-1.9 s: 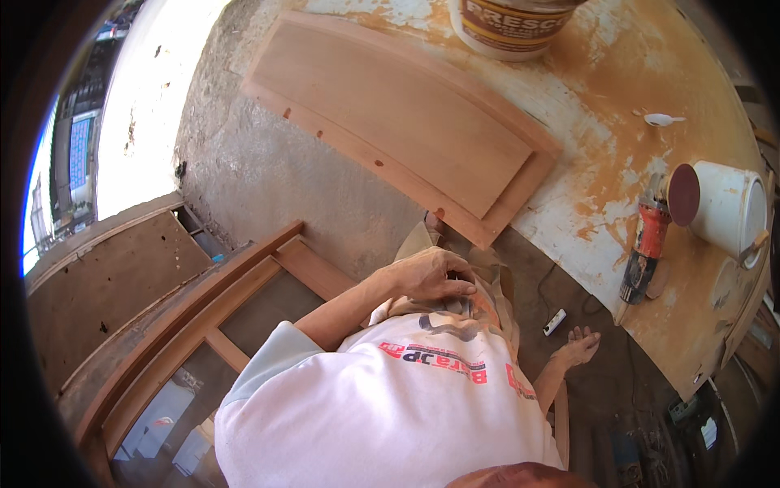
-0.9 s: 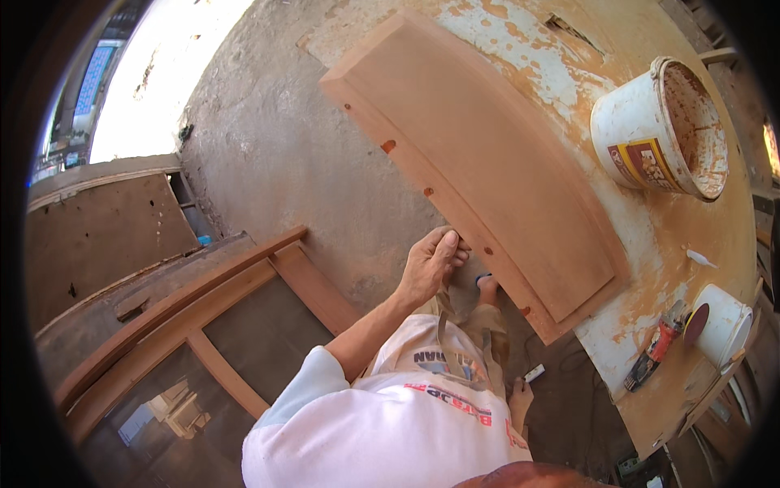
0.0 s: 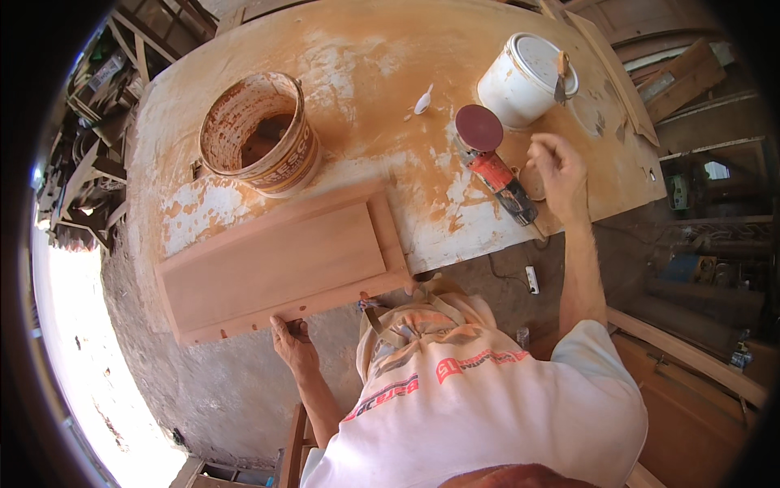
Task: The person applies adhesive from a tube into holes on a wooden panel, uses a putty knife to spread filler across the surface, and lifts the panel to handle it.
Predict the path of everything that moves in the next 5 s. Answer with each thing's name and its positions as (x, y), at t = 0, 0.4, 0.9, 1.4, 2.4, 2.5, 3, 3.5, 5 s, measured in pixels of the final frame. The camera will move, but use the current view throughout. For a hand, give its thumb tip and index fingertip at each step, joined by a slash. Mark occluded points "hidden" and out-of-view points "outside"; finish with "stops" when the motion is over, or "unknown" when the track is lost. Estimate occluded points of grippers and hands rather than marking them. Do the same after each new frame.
wooden panel: (283, 262) (279, 272) (282, 267) (284, 279) (253, 195) (250, 195) (260, 225) (298, 262) (282, 362)
putty knife: (562, 77) (571, 74) (559, 98) (430, 275) (414, 117) (414, 117) (453, 183) (466, 260) (455, 315)
left hand: (271, 318)/(282, 310) (271, 321)/(281, 315) (270, 316)/(278, 310) (264, 330)/(279, 329) (250, 282)/(262, 278) (250, 280)/(260, 274) (268, 290)/(282, 273) (263, 322)/(277, 292) (329, 422)/(322, 406)
right hand: (537, 147)/(533, 141) (570, 69)/(558, 55) (544, 121)/(542, 108) (413, 291)/(417, 263) (383, 156)/(409, 161) (384, 158)/(409, 161) (398, 222)/(419, 214) (424, 290)/(451, 294) (445, 332)/(446, 317)

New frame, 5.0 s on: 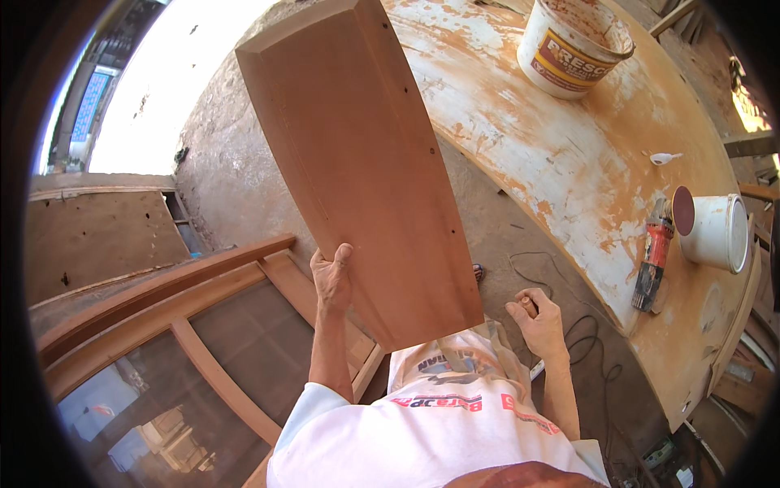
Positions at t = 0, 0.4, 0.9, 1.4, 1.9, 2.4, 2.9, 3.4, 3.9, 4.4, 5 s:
wooden panel: (363, 171) (384, 169) (383, 147) (476, 230) (484, 186) (469, 173) (494, 166) (483, 160) (485, 160) (480, 158) (483, 166)
putty knife: (529, 305) (594, 237) (582, 233) (575, 302) (521, 308) (529, 311) (552, 319) (587, 251) (592, 160) (617, 193) (614, 150)
left hand: (345, 248)/(350, 235) (354, 230)/(363, 226) (293, 222)/(297, 224) (415, 171)/(401, 180) (496, 115)/(479, 93) (470, 204)/(446, 213) (458, 179)/(472, 193) (451, 170)/(464, 180) (458, 185)/(470, 189) (457, 181)/(467, 187) (525, 205)/(515, 207)
right hand: (510, 307)/(522, 298) (589, 253)/(597, 245) (569, 236)/(566, 233) (596, 281)/(585, 279) (554, 291)/(547, 284) (561, 294)/(552, 285) (578, 310)/(563, 297) (589, 276)/(594, 251) (597, 187)/(595, 166) (616, 213)/(619, 198) (613, 169)/(616, 155)

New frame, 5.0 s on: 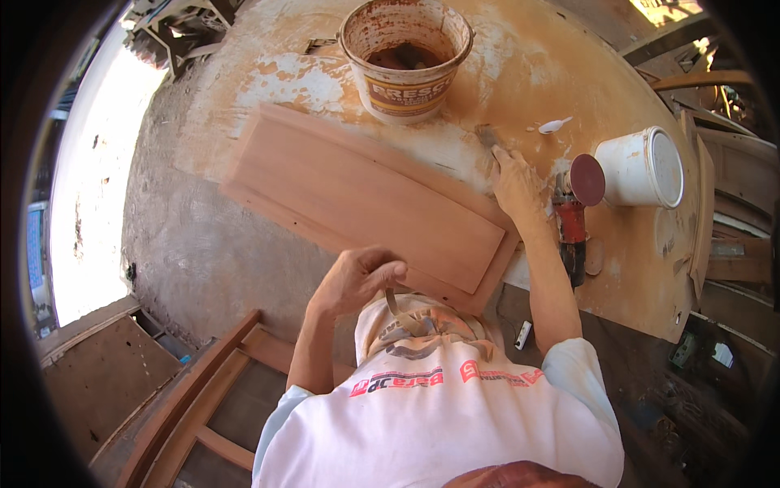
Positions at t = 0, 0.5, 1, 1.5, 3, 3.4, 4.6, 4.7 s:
putty knife: (492, 143) (485, 134) (499, 140) (489, 127) (498, 145) (486, 237) (478, 282) (478, 282)
Fresco filler bucket: (406, 61) (405, 53) (359, 55) (356, 58) hidden hidden hidden hidden
left hand: (404, 267)/(401, 263) (388, 89)/(383, 57) (326, 75)/(320, 50) (407, 173)/(406, 145) (450, 126)/(450, 98) (409, 299)/(414, 294) (436, 285)/(441, 283) (436, 284)/(442, 283)
right hand: (497, 164)/(498, 146) (490, 155)/(488, 141) (508, 157)/(505, 144) (503, 146)/(497, 134) (495, 150)/(494, 135) (497, 256)/(497, 238) (492, 294)/(494, 282) (492, 294)/(495, 282)

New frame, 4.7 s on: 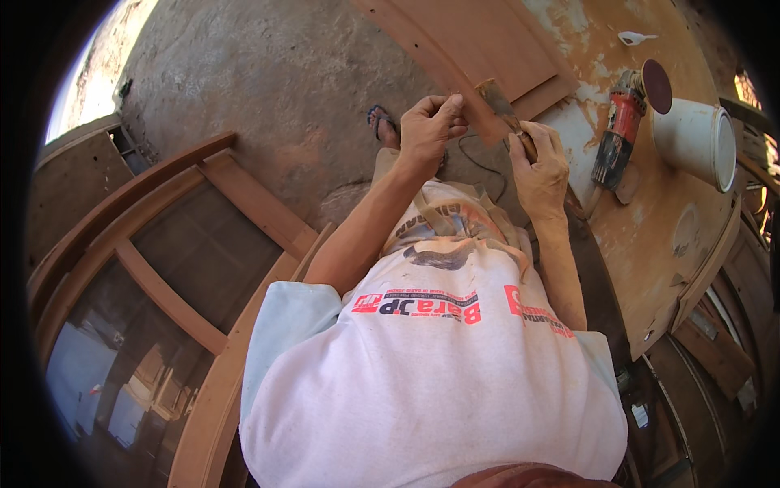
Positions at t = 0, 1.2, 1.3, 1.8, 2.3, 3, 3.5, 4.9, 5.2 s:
putty knife: (506, 115) (504, 135) (502, 143) (492, 139) (477, 120) (451, 65) (407, 12) (430, 22) (430, 21)
left hand: (454, 95)/(458, 105) (448, 85)/(456, 98) (450, 87)/(456, 99) (441, 82)/(449, 94) (445, 81)/(451, 94) (389, 45)/(407, 49) (364, 11)/(381, 13) (376, 12)/(380, 16) (366, 8)/(378, 10)
right hand: (516, 139)/(525, 124) (516, 162)/(521, 140) (515, 167)/(519, 143) (507, 167)/(502, 146) (493, 149)/(486, 129) (470, 85)/(466, 62) (426, 26)/(427, 11) (446, 40)/(452, 27) (447, 40)/(451, 26)

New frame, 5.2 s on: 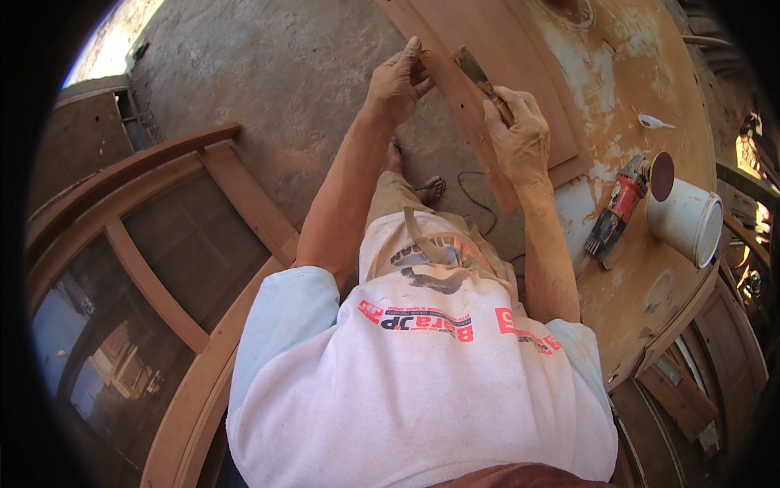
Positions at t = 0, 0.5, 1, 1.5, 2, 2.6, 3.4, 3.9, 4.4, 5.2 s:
putty knife: (480, 81) (481, 81) (461, 100) (444, 81) (480, 87) (489, 120) (490, 123) (499, 123) (504, 123) (505, 121)
left hand: (418, 46)/(427, 50) (423, 52)/(426, 54) (415, 46)/(423, 53) (429, 50)/(431, 58) (418, 56)/(430, 66) (451, 99)/(460, 109) (448, 98)/(457, 111) (457, 101)/(455, 111) (445, 94)/(452, 106) (457, 99)/(455, 102)
right hand: (491, 105)/(497, 90) (491, 104)/(498, 87) (475, 121)/(476, 104) (460, 100)/(461, 86) (492, 111)/(497, 95) (504, 145)/(509, 127) (504, 146)/(511, 132) (510, 147)/(517, 135) (512, 145)/(521, 132) (512, 142)/(520, 128)

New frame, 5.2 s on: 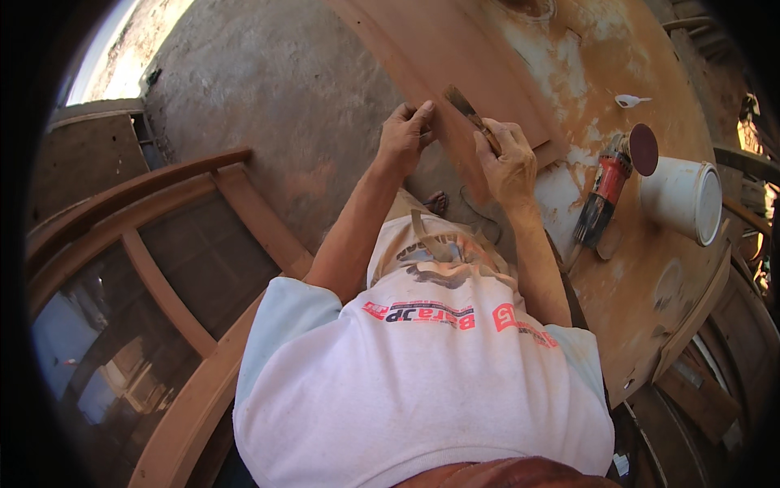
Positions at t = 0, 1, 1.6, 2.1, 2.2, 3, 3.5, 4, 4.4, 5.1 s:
putty knife: (472, 116) (472, 115) (480, 141) (462, 149) (453, 134) (403, 69) (383, 45) (581, 91) (573, 45) (512, 43)
left hand: (429, 104)/(429, 107) (424, 101)/(427, 104) (425, 98)/(432, 105) (370, 96)/(405, 105) (362, 101)/(397, 108) (356, 54)/(375, 61) (329, 44)/(356, 50) (342, 53)/(365, 60) (328, 72)/(350, 79) (348, 40)/(366, 47)
right hand: (481, 135)/(487, 121) (481, 136)/(489, 122) (490, 160)/(495, 139) (476, 171)/(477, 153) (468, 155)/(468, 138) (415, 84)/(418, 74) (412, 64)/(415, 46) (583, 103)/(587, 99) (576, 54)/(580, 52) (513, 53)/(518, 47)

